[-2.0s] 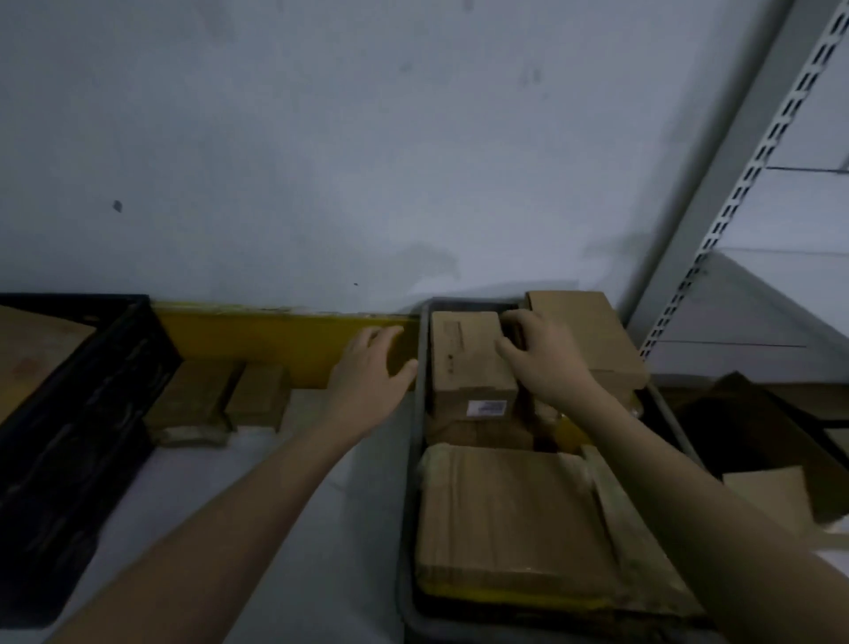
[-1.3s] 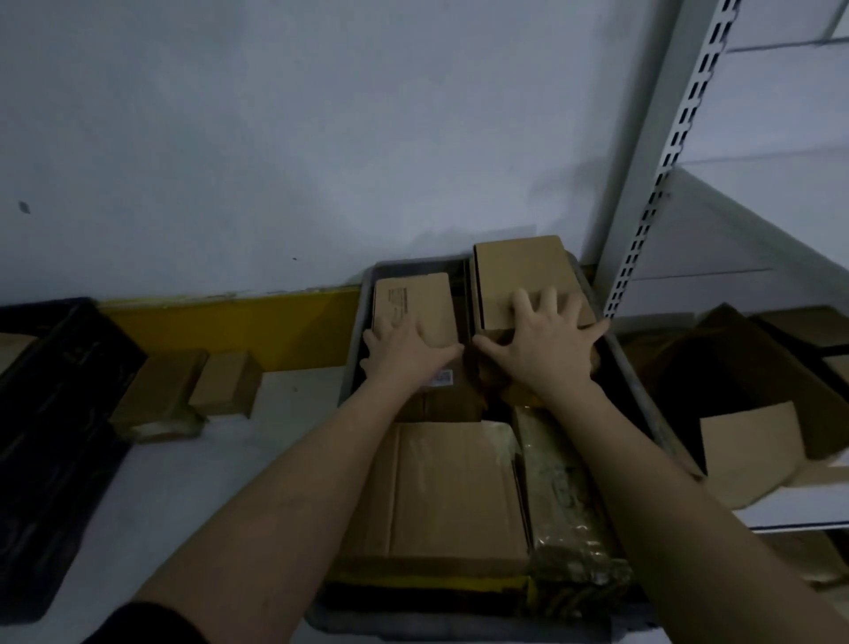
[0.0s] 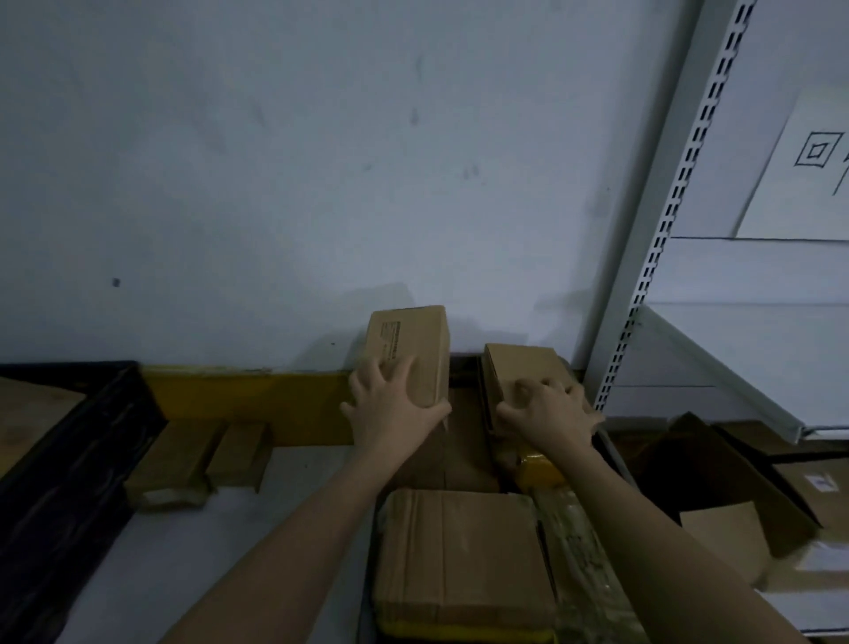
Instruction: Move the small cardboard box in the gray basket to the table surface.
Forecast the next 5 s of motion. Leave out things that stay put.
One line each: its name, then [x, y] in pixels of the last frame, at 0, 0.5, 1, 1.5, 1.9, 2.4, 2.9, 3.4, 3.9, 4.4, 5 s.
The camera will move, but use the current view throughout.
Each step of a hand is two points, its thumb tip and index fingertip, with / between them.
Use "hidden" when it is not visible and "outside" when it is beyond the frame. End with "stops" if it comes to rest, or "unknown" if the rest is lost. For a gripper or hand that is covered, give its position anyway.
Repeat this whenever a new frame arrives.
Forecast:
small printed cardboard box with white label: [407, 356] [282, 395] [135, 461] [131, 526] [227, 513] [284, 496] [287, 477] [284, 464] [275, 459] [277, 478] [277, 478]
flat plain cardboard box: [528, 380] [398, 366] [263, 402] [250, 473] [310, 477] [337, 498] [341, 477] [336, 469] [335, 468] [337, 479] [337, 479]
left hand: [446, 399]/[409, 354] [326, 435]/[281, 393] [177, 491]/[134, 459] [139, 567]/[133, 520] [227, 562]/[229, 514] [297, 545]/[284, 504] [265, 541]/[289, 502] [272, 536]/[287, 485] [281, 500]/[284, 464] [246, 430]/[249, 413] [298, 366]/[305, 340]
right hand: [501, 403]/[518, 387] [377, 399]/[392, 373] [241, 427]/[263, 409] [226, 493]/[256, 499] [287, 496]/[316, 490] [302, 536]/[332, 518] [306, 512]/[328, 505] [316, 502]/[323, 498] [312, 504]/[317, 492] [279, 447]/[294, 447] [363, 376]/[382, 369]

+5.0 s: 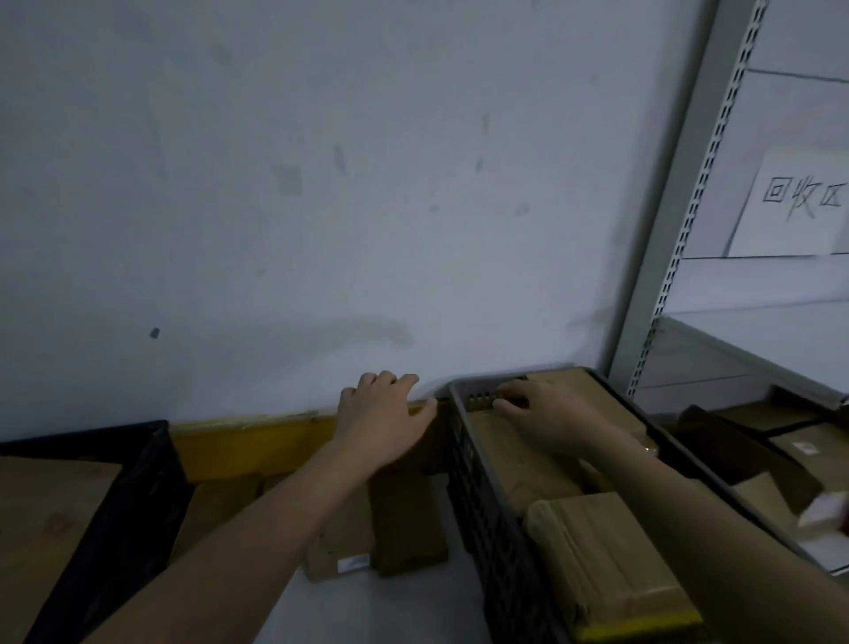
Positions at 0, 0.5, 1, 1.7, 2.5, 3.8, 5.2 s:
cardboard box with yellow tape edge: [604, 564] [604, 564] [612, 560] [611, 556] [608, 513] [317, 542] outside
plain cardboard box with tuck lid: [590, 398] [590, 398] [577, 406] [567, 404] [577, 373] [407, 416] [407, 507]
left hand: [434, 395]/[418, 371] [603, 458]/[568, 426] [696, 598]/[643, 499] [680, 585]/[638, 491] [660, 555]/[630, 453] [363, 488]/[259, 480] outside/[266, 621]
right hand: [495, 398]/[496, 391] [621, 423]/[615, 411] [636, 439]/[646, 431] [610, 423]/[643, 422] [641, 417]/[636, 407] [473, 430]/[469, 413] [434, 548]/[453, 533]

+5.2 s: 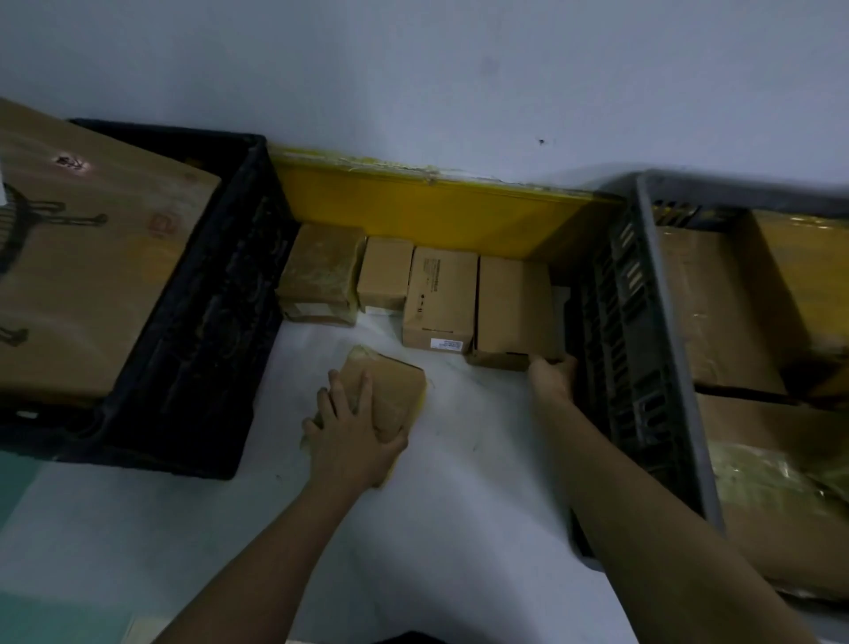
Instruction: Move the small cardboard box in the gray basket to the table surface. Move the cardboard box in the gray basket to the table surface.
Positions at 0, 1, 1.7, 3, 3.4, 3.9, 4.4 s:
cardboard box with yellow tape edge: [374, 405] [291, 366] [291, 347] [314, 375] stops
yellow tape-wrapped box: [803, 285] [803, 285] [803, 285] [803, 285] [803, 285] [804, 291] [783, 282]
left hand: [405, 427]/[360, 369] [323, 403]/[312, 378] [330, 383]/[318, 355] outside outside outside/[798, 327] outside/[804, 376]
right hand: [536, 362]/[560, 353] [362, 437]/[368, 389] [383, 405]/[388, 408] outside outside outside outside

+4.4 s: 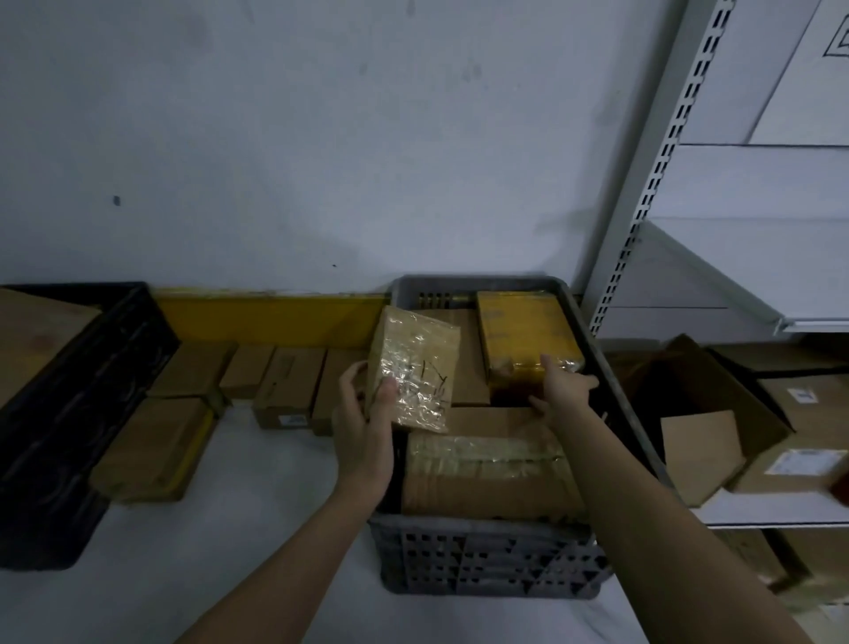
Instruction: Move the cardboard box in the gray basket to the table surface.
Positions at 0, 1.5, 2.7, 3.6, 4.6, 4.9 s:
small tape-wrapped box with handwriting: [415, 369] [423, 339] [340, 308] [263, 372] [208, 494] [202, 490]
yellow tape-wrapped box: [527, 337] [528, 338] [458, 351] [418, 270] [289, 468] [285, 487]
left hand: [390, 379]/[372, 362] [394, 341]/[381, 329] [310, 320]/[298, 324] [223, 371]/[214, 377] [185, 497]/[181, 482] [191, 537]/[215, 491]
right hand: [545, 355]/[588, 378] [517, 352]/[534, 368] [479, 368]/[500, 420] [457, 270]/[491, 243] [263, 488]/[305, 434] [267, 496]/[307, 450]

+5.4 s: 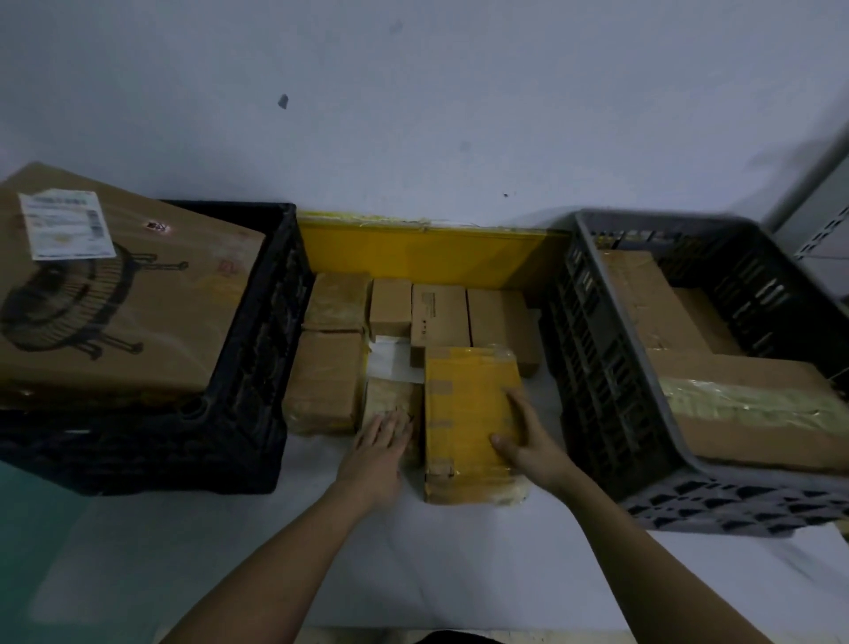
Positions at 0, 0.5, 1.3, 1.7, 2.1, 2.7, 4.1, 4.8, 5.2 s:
small tape-wrapped box with handwriting: [393, 414] [386, 380] [377, 370] stops
large cardboard box with wide greenish tape: [752, 409] [752, 409] [752, 409] [752, 409] [752, 409] [760, 408] [800, 111] [553, 263] [545, 281]
large cardboard box with clear tape seam: [650, 300] [650, 300] [650, 300] [650, 300] [650, 300] [650, 300] [650, 300] [645, 325] [647, 327]
left hand: [399, 462]/[406, 413] [388, 424]/[399, 377] [433, 348]/[425, 330] [542, 308]/[528, 285] [741, 341]/[727, 303] [726, 390]/[689, 342] [717, 113]/[685, 144] [512, 273]/[505, 294] [506, 290]/[494, 309]
right hand: [486, 433]/[506, 390] [438, 410]/[461, 373] [457, 372]/[468, 348] [572, 283]/[559, 283] [770, 308]/[753, 304] [805, 399]/[829, 368] outside [679, 320]/[691, 332] [688, 330]/[693, 339]

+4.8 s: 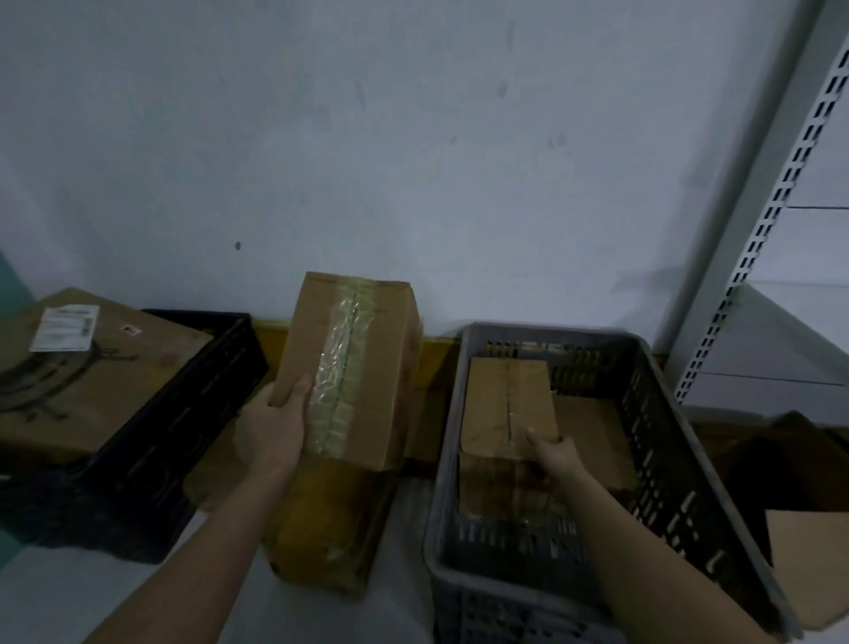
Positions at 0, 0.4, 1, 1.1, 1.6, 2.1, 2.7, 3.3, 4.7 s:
large cardboard box with wide greenish tape: [349, 369] [349, 383] [333, 373] [331, 370] [269, 386] [53, 548] outside outside outside
large cardboard box with clear tape seam: [508, 432] [507, 434] [536, 403] [544, 391] [522, 328] [281, 462] outside outside outside
left hand: [302, 375]/[302, 392] [301, 389]/[302, 404] [282, 388]/[285, 403] [280, 385]/[283, 399] [202, 408]/[214, 419] outside outside outside outside/[150, 622]
right hand: [525, 428]/[556, 442] [538, 439]/[551, 449] [588, 390]/[593, 412] [604, 379]/[606, 404] [604, 372]/[603, 374] [367, 522]/[380, 517] outside outside outside/[242, 640]

